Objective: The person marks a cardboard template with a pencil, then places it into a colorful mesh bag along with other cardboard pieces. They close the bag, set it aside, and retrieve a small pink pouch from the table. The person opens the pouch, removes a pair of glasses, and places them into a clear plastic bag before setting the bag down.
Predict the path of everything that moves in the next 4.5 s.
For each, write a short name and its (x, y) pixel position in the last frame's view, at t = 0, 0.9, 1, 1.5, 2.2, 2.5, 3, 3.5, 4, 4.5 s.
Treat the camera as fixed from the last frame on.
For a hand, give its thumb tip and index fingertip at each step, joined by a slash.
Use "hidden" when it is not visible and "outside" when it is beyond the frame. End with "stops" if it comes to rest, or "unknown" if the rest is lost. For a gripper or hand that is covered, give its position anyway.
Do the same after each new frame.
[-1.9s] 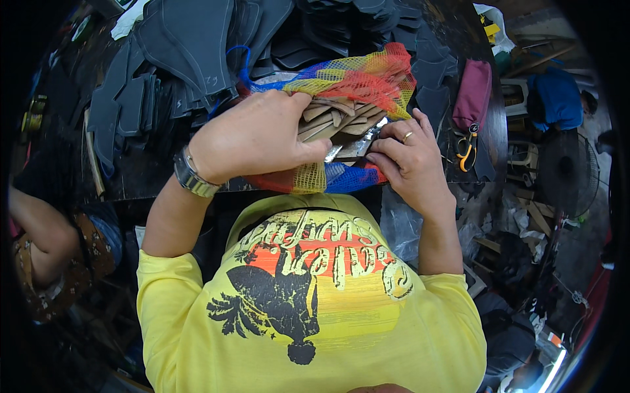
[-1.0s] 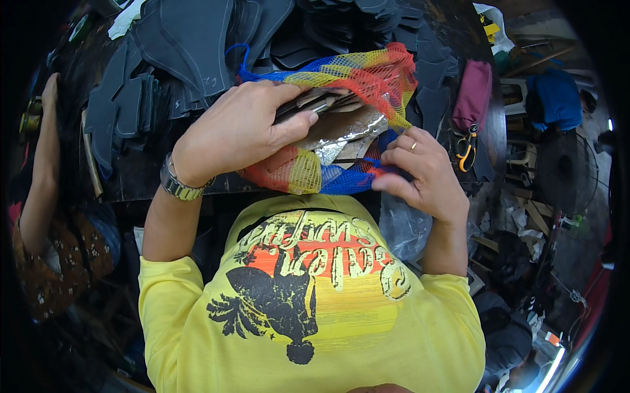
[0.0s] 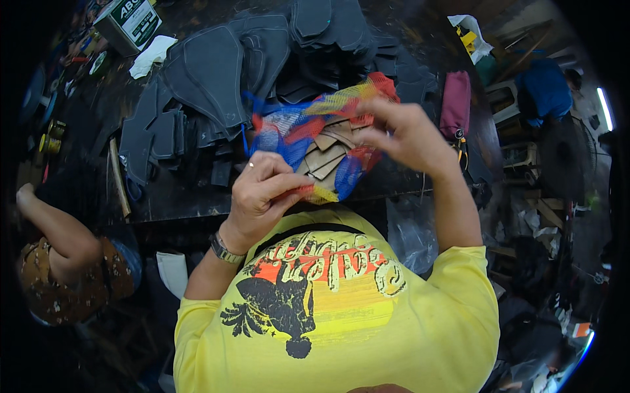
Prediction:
colorful mesh drawstring bag: (320, 138) (332, 265) (332, 262) (323, 240) (322, 269) (302, 251) (276, 274) (314, 316) (395, 159) (342, 193)
left hand: (304, 193)/(308, 180) (267, 368)/(267, 386) (238, 354)/(242, 363) (294, 317)/(310, 273) (116, 268)/(161, 110) (87, 247)/(129, 233) (168, 311)/(137, 250) unknown
right hand: (359, 135)/(358, 111) (348, 228)/(337, 199) (366, 220)/(358, 200) (347, 190)/(339, 170) (308, 262)/(315, 229) (327, 306)/(327, 273) (425, 302)/(424, 269) unknown

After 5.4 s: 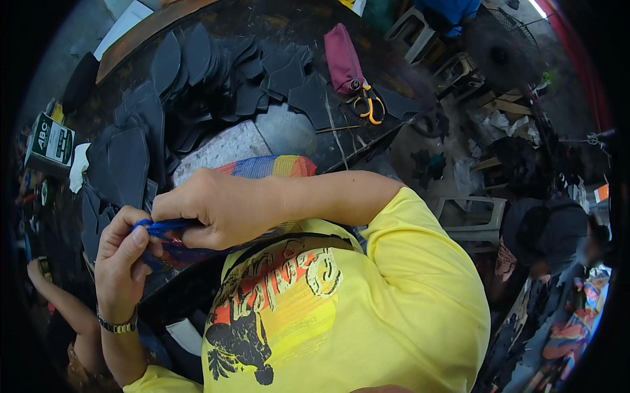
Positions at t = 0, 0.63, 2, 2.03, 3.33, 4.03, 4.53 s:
colorful mesh drawstring bag: (261, 177) (244, 200) (206, 241) (207, 239) (211, 213) (224, 213) (180, 230)
left hand: (138, 224)/(146, 225) (144, 211)/(168, 207) (172, 262)/(183, 252) (175, 263)/(187, 253) (202, 265)/(171, 234) (245, 242)/(227, 218) (212, 292)/(201, 304)
right hand: (187, 241)/(168, 226) (174, 221)/(159, 228) (183, 252)/(165, 253) (189, 253)/(169, 253) (206, 245)/(207, 229) (253, 237)/(234, 203) (232, 276)/(200, 247)

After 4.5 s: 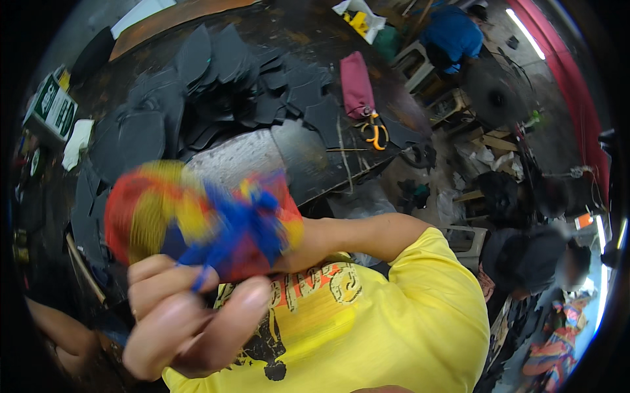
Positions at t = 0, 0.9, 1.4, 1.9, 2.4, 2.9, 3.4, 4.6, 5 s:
colorful mesh drawstring bag: (205, 221) (539, 370) (539, 266) (405, 308) (420, 290) hidden hidden hidden hidden
left hand: (241, 286)/(245, 293) (283, 214)/(291, 200) (324, 201)/(334, 189) (331, 191)/(340, 180) (348, 193)/(357, 181) (327, 202)/(336, 176) (301, 217)/(308, 194) (224, 261)/(215, 244) (230, 247)/(223, 234)
right hand: (244, 276)/(215, 243) (567, 337)/(568, 349) (533, 260)/(536, 254) (414, 303)/(408, 299) (447, 280)/(442, 275) (515, 191)/(509, 185) (499, 189)/(495, 184) (216, 195)/(215, 196) (210, 209)/(209, 206)

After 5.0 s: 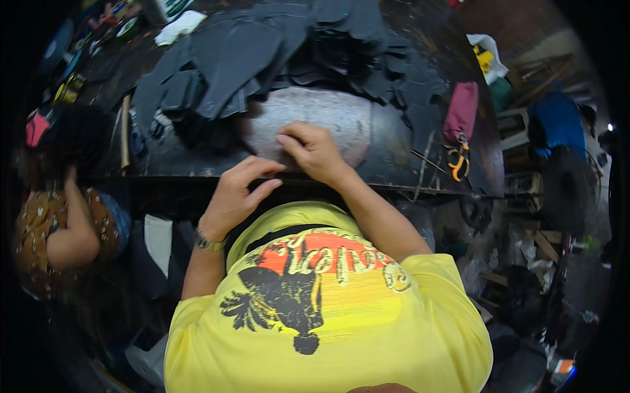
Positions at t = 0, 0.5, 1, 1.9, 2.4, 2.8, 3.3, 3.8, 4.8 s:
pink zippered pouch: (461, 113) (461, 113) (461, 113) (461, 113) (461, 113) (461, 113) (468, 109) (333, 120) (326, 114)
thin wooden pencil: (430, 162) (430, 162) (439, 156) (451, 147) (462, 139) (445, 139) (417, 141) (384, 143) (404, 145)
left hand: (278, 183)/(280, 167) (281, 176)/(283, 162) (268, 227)/(273, 210) (312, 225)/(321, 208) (335, 210)/(347, 193) (336, 149)/(344, 141) (332, 146)/(338, 138) (309, 142)/(289, 93) (398, 125)/(398, 117)
right hand: (280, 140)/(280, 138) (275, 147)/(274, 144) (407, 147)/(409, 140) (440, 146)/(444, 144) (460, 145)/(462, 138) (482, 129)/(481, 133) (477, 105)/(475, 106) (381, 129)/(383, 117) (392, 147)/(396, 134)

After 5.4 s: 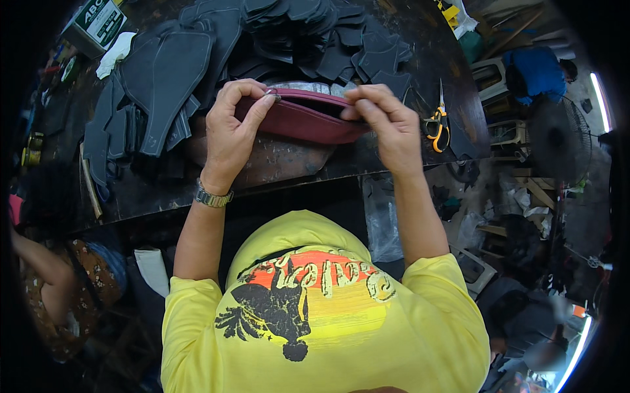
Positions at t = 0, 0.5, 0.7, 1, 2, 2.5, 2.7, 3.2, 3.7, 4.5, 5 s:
pink zippered pouch: (303, 115) (286, 114) (290, 111) (313, 111) (310, 113) (488, 91) (481, 87) (472, 112) stops
thin wooden pencil: (350, 117) (321, 110) hidden hidden hidden hidden hidden hidden hidden hidden hidden
long thin olive strip: (399, 141) (399, 141) (399, 141) (399, 141) (399, 141) (399, 141) (369, 124) (376, 158) (361, 273) (340, 253) (311, 254)
clear plastic bag: (382, 221) (382, 221) (382, 221) (382, 221) (382, 221) (382, 221) (382, 221) (382, 221) (382, 221) (406, 216) (394, 216)
left hand: (269, 99)/(261, 95) (261, 109)/(254, 90) (255, 110)/(250, 83) (248, 107)/(246, 88) (244, 102)/(247, 91) (361, 163)/(386, 147) (365, 173)/(381, 156) (377, 199)/(378, 196) (362, 268)/(363, 263) (366, 231)/(366, 228) (364, 231)/(364, 228)
right hand: (362, 103)/(350, 94) (324, 109)/(322, 88) (287, 117)/(281, 88) (274, 107)/(266, 90) (345, 124)/(346, 95) (495, 85)/(497, 80) (485, 96)/(490, 95) (459, 145)/(469, 140) (460, 147)/(468, 144) (373, 228)/(377, 210) (395, 233)/(398, 228)

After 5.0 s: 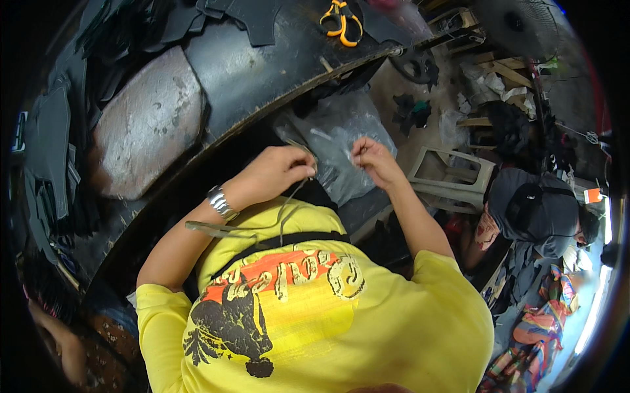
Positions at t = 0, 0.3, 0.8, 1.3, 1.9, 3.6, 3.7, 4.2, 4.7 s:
long thin olive strip: (258, 226) (260, 182) (246, 171) (247, 171) (246, 169) (254, 144) (249, 148) (224, 179) (280, 139)
clear plastic bag: (340, 142) (363, 134) (347, 154) (340, 162) (336, 161) (373, 147) stops
black leather piece with teal underside: (255, 17) (255, 17) (255, 17) (299, 9) (306, 12) (255, 44) stops
left hand: (308, 175)/(308, 171) (323, 172)/(324, 169) (327, 161)/(324, 160) (330, 162)/(330, 156) (330, 161)/(330, 157) (303, 171)/(306, 169) (289, 159)/(295, 156) (311, 179)/(313, 174) (294, 135)/(304, 116)
right hand: (354, 161)/(354, 153) (356, 194)/(353, 190) (281, 42)/(292, 27) (307, 20)/(307, 19) (314, 25)/(313, 20) (326, 170)/(319, 159) (325, 164)/(322, 151) (299, 151)/(281, 161) (379, 132)/(373, 132)

